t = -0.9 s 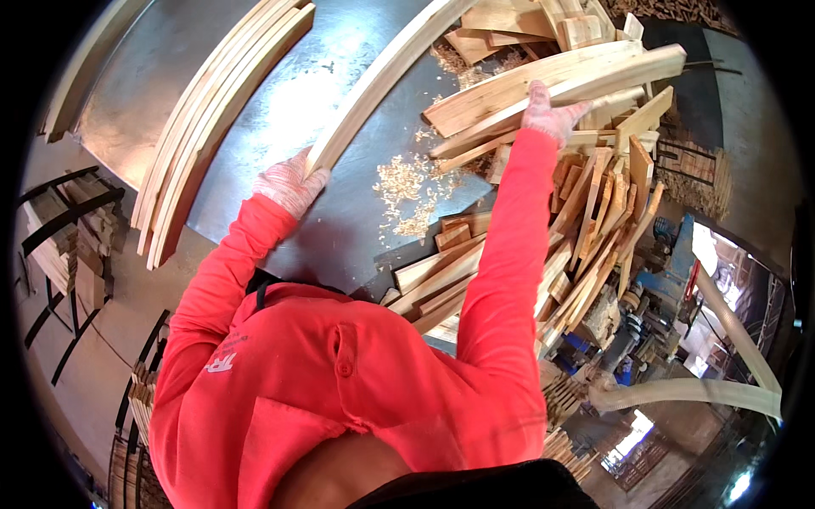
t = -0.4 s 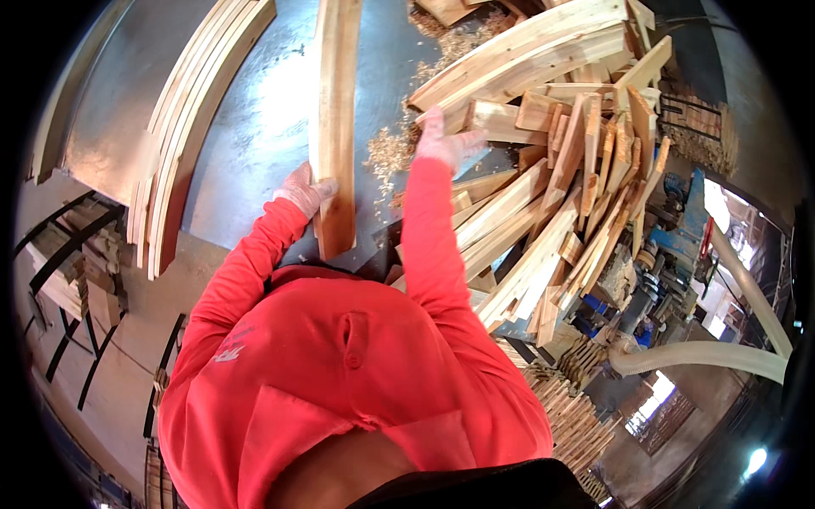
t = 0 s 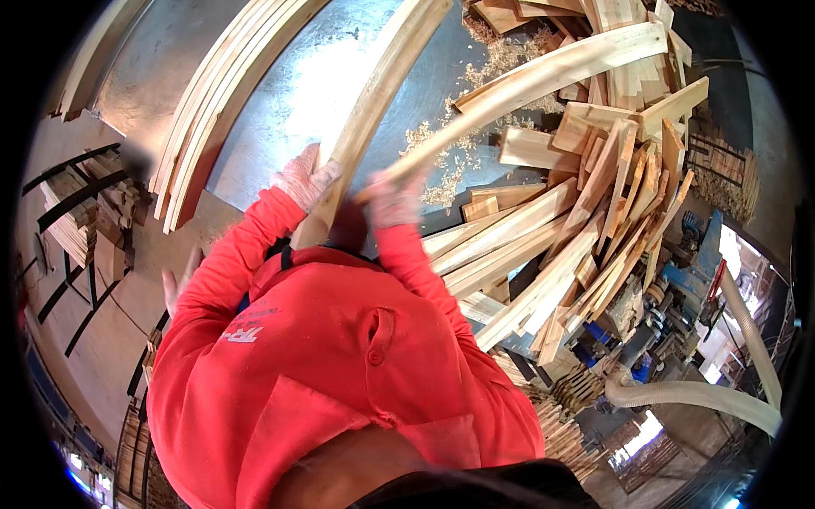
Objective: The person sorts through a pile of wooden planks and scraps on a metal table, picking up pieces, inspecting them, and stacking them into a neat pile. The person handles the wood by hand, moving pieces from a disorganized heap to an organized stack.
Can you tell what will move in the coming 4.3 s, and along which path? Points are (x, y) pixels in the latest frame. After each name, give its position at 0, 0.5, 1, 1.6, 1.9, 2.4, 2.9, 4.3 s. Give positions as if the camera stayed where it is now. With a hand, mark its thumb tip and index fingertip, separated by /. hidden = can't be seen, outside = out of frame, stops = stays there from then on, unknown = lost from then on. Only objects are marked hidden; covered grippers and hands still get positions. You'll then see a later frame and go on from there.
long pale wooden plank: (369, 112) (355, 133) (294, 91) (275, 107) stops
knotty tan wooden plank: (522, 87) (399, 113) (422, 111) (381, 126) (371, 120) (388, 131) (288, 96) (282, 110)
wide pale wooden plank: (559, 64) (559, 64) (559, 64) (565, 71) (515, 112) (399, 123) (326, 88) (289, 113)
left hand: (336, 169)/(326, 146) (347, 146)/(345, 142) (266, 165)/(242, 149) (360, 143)/(363, 137) (362, 134)/(353, 129) (386, 195)/(364, 157) (294, 95)/(301, 66) (349, 259)/(354, 235)
right hand: (388, 168)/(432, 156) (368, 169)/(383, 150) (401, 191)/(417, 176) (508, 63)/(559, 97) (487, 118)/(519, 121) (397, 175)/(392, 170) (439, 192)/(442, 176) (591, 130)/(598, 130)

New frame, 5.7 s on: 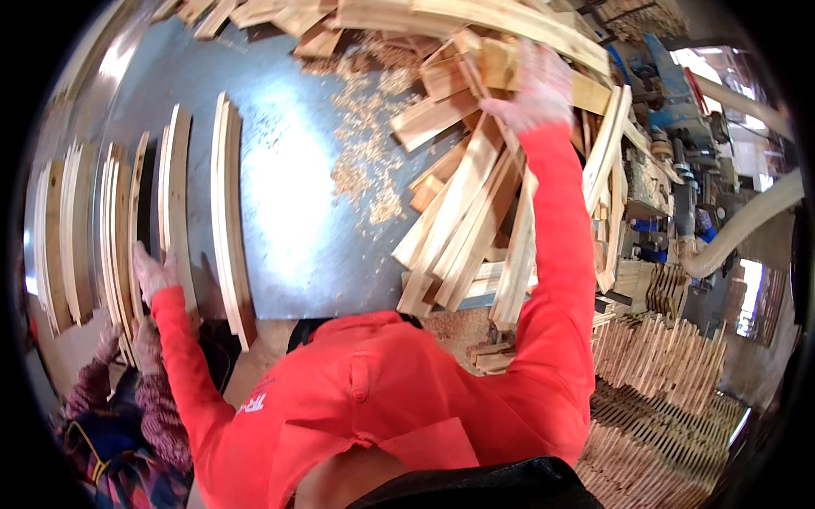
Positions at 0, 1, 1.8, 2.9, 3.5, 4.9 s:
pair of pale wooden planks: (174, 204) (174, 247) (174, 247) hidden hidden hidden
golden brown wooden plank: hidden (322, 178) (285, 219) (221, 209) stops
pale pink-streaked wooden plank: (606, 146) (593, 134) (373, 118) (316, 103) (290, 155) (320, 154)
light tan wooden plank: hidden hidden hidden (356, 3) (278, 114) (291, 182)
left hand: (172, 249)/(143, 242) (335, 183)/(323, 177) (307, 323)/(308, 293) (254, 110)/(240, 90) (297, 163)/(303, 153) (302, 216)/(268, 202)
right hand: (493, 90)/(523, 44) (544, 195)/(587, 187) (432, 138)/(380, 129) (339, 182)/(339, 161) (317, 169)/(331, 146) (367, 190)/(374, 134)

